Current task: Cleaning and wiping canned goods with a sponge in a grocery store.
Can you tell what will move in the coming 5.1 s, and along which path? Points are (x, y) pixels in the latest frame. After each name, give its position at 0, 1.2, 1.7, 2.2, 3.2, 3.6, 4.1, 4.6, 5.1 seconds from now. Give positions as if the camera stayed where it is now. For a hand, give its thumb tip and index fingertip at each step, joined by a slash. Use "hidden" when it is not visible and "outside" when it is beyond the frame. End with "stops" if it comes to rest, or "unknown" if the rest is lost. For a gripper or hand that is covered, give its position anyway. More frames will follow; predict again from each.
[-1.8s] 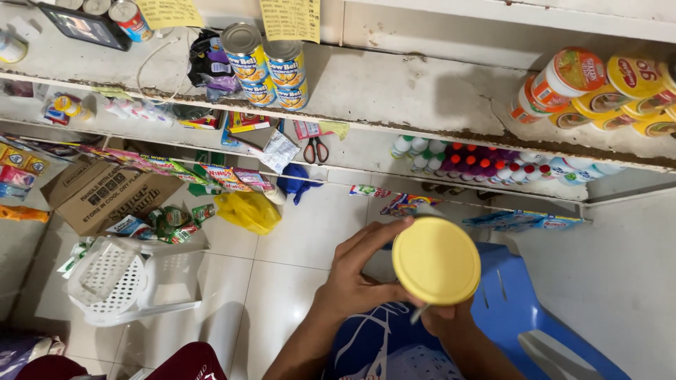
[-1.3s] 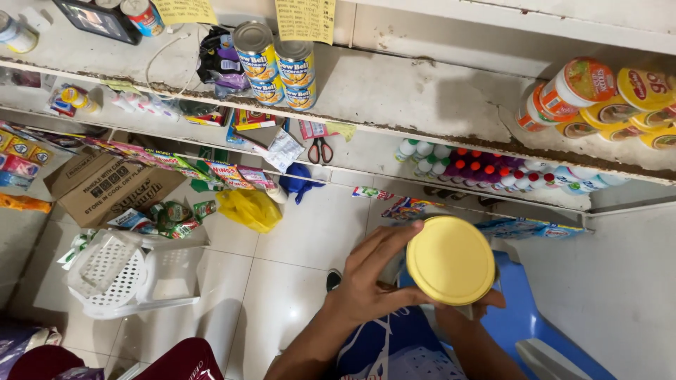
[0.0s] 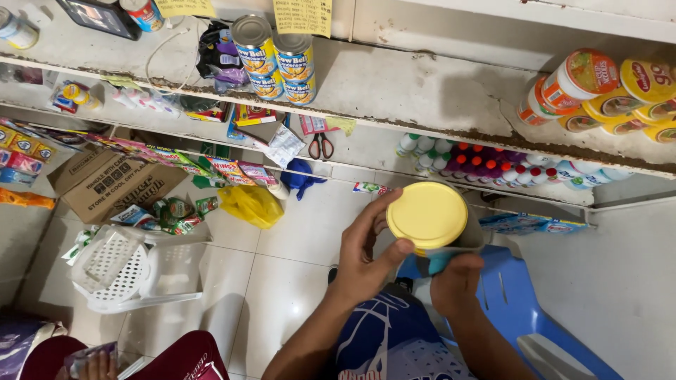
small yellow tub with yellow lid: (427, 217) (406, 202) (422, 225) (413, 213) (385, 217) (401, 238) (399, 218) (403, 229) (398, 229)
teal and gray sponge cloth: (452, 251) (434, 241) (427, 269) (438, 254) (408, 247) (421, 282) (407, 181) (407, 186) (408, 188)
left hand: (411, 245)/(400, 194) (412, 235)/(382, 189) (426, 267)/(402, 207) (406, 241)/(394, 193) (392, 256)/(367, 209) (395, 276)/(383, 224) (405, 256)/(379, 208) (401, 268)/(375, 197) (403, 270)/(370, 189)
right hand: (473, 262)/(449, 217) (458, 243)/(430, 233) (434, 255)/(431, 249) (436, 267)/(444, 252) (415, 253)/(405, 211) (405, 270)/(425, 247) (418, 253)/(421, 213) (410, 263)/(423, 217) (393, 262)/(419, 210)

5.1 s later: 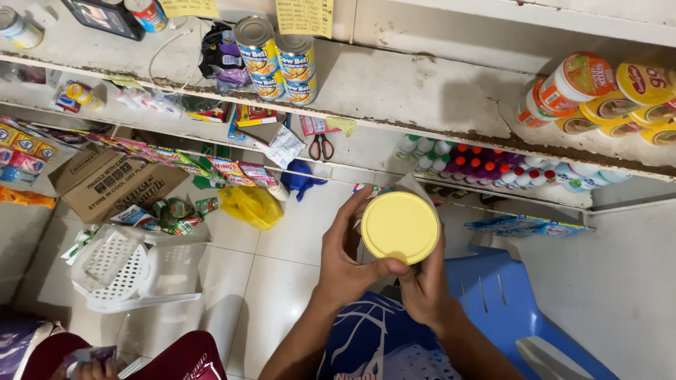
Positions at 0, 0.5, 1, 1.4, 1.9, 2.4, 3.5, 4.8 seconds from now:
small yellow tub with yellow lid: (400, 228) (404, 250) (402, 230) (409, 246) (424, 252) (421, 231) (427, 245) (430, 224)
teal and gray sponge cloth: (410, 187) (410, 201) (405, 243) (400, 287) (414, 295) (379, 250) (381, 257) (422, 263)
left hand: (405, 269)/(372, 187) (399, 297)/(391, 213) (407, 270)/(385, 194) (404, 286)/(397, 205) (416, 296)/(414, 210) (430, 273)/(402, 191) (432, 290)/(411, 204) (441, 278)/(414, 184)
right hand: (395, 261)/(421, 208) (394, 280)/(416, 236) (388, 269)/(416, 204) (400, 300)/(421, 208) (411, 277)/(425, 210) (435, 281)/(436, 222) (493, 283)/(437, 213) (416, 262)/(481, 235)

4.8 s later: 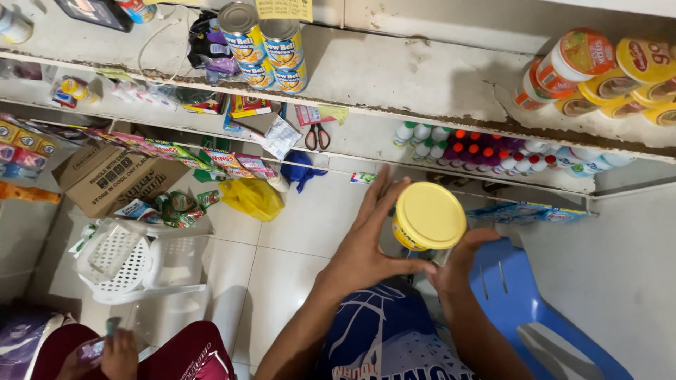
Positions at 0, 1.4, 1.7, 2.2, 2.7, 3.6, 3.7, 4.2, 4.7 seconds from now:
small yellow tub with yellow lid: (428, 217) (411, 216) (412, 216) (417, 246) (405, 257) (376, 228) (371, 233) (362, 237) (369, 238)
teal and gray sponge cloth: (419, 256) (380, 226) (380, 225) (379, 237) (362, 255) hidden hidden hidden hidden
left hand: (437, 272)/(411, 176) (417, 239)/(371, 184) (414, 240)/(385, 184) (387, 252)/(387, 209) (387, 304)/(414, 218) (391, 249)/(362, 194) (389, 257)/(359, 196) (373, 263)/(317, 184) (367, 254)/(341, 192)
right hand: (414, 255)/(479, 229) (384, 235)/(424, 183) (388, 232)/(429, 184) (401, 276)/(439, 190) (410, 292)/(421, 199) (390, 239)/(389, 207) (382, 244)/(388, 213) (383, 242)/(372, 205) (383, 246)/(369, 216)

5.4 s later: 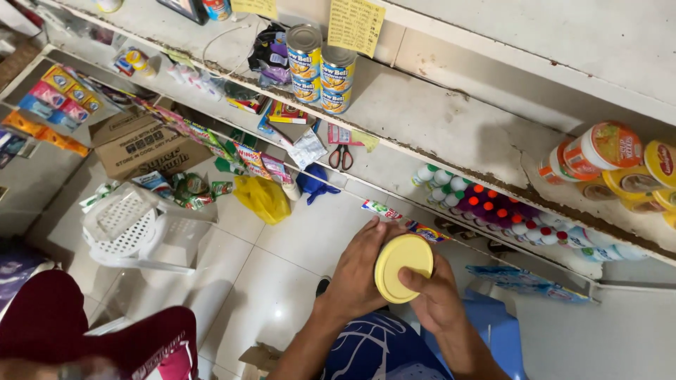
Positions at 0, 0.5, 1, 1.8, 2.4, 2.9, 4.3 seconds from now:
small yellow tub with yellow lid: (404, 268) (401, 267) (399, 260) (388, 246) (389, 236) (404, 240) (398, 236)
left hand: (409, 272)/(388, 227) (406, 275)/(386, 220) (402, 291)/(382, 207) (400, 280)/(362, 191) (403, 276)/(354, 188) (398, 272)/(367, 202) (387, 264)/(378, 212)
right hand: (403, 276)/(401, 246) (401, 272)/(395, 255) (402, 269)/(395, 250) (385, 270)/(402, 225) (378, 274)/(399, 226) (400, 268)/(418, 234) (391, 264)/(413, 235)

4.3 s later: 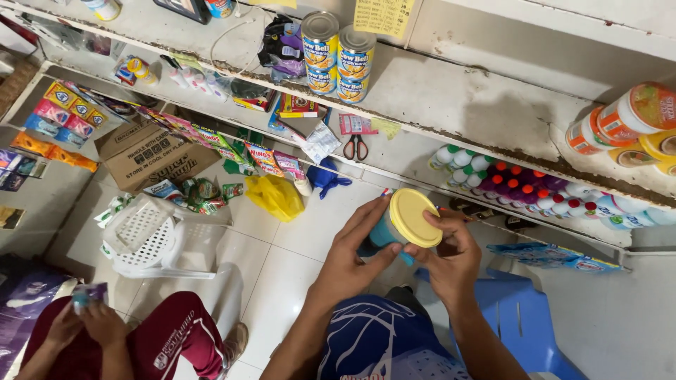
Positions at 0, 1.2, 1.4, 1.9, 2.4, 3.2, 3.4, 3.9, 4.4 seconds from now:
small yellow tub with yellow lid: (412, 221) (403, 237) (414, 230) (408, 218) (408, 224) (427, 238) (487, 231) (599, 226) outside
teal and gray sponge cloth: (382, 236) (371, 252) (384, 266) (371, 259) (379, 258) (406, 270) (449, 265) (594, 262) outside
left hand: (405, 248)/(392, 196) (395, 284)/(402, 216) (371, 238)/(394, 223) (350, 227)/(384, 218) (374, 232)/(384, 200) (382, 219)/(409, 193) (439, 227)/(462, 202) (585, 216)/(568, 188) outside
right hand: (406, 250)/(427, 219) (404, 272)/(418, 231) (407, 269)/(431, 226) (398, 248)/(420, 217) (400, 258)/(421, 219) (430, 263)/(448, 220) (496, 244)/(518, 216) (587, 261)/(635, 225) (664, 244)/outside

